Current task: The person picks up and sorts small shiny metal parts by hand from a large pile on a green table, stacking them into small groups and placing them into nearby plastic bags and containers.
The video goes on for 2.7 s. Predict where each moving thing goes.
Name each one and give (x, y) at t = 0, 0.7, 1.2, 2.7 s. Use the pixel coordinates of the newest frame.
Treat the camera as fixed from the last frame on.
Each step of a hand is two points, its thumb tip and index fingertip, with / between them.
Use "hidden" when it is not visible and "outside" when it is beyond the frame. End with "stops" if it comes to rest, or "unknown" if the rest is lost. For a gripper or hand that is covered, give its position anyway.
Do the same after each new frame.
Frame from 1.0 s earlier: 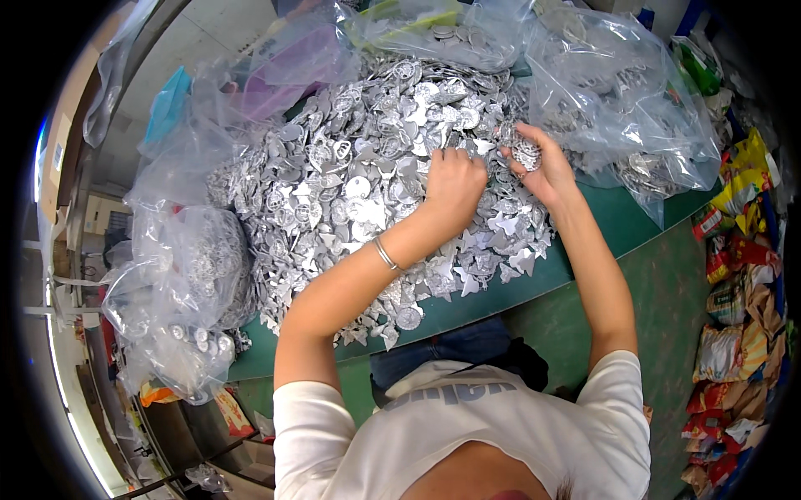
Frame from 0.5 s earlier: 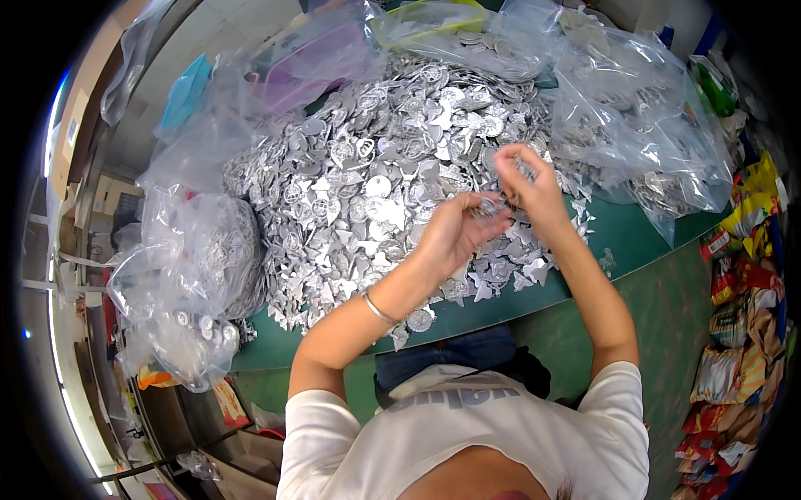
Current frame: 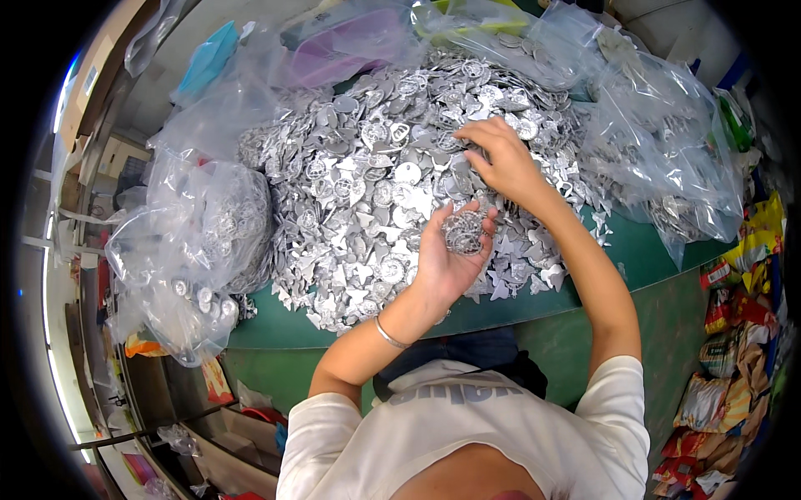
stack of round openwork metal parts: (463, 231) (453, 221) (446, 217) (438, 207)
left hand: (452, 207)/(472, 202) (437, 193)/(466, 197) (435, 190)/(456, 182) (432, 182)/(440, 174)
right hand: (470, 155)/(463, 141) (461, 138)/(456, 129) (454, 129)/(451, 108) (475, 64)/(482, 53)

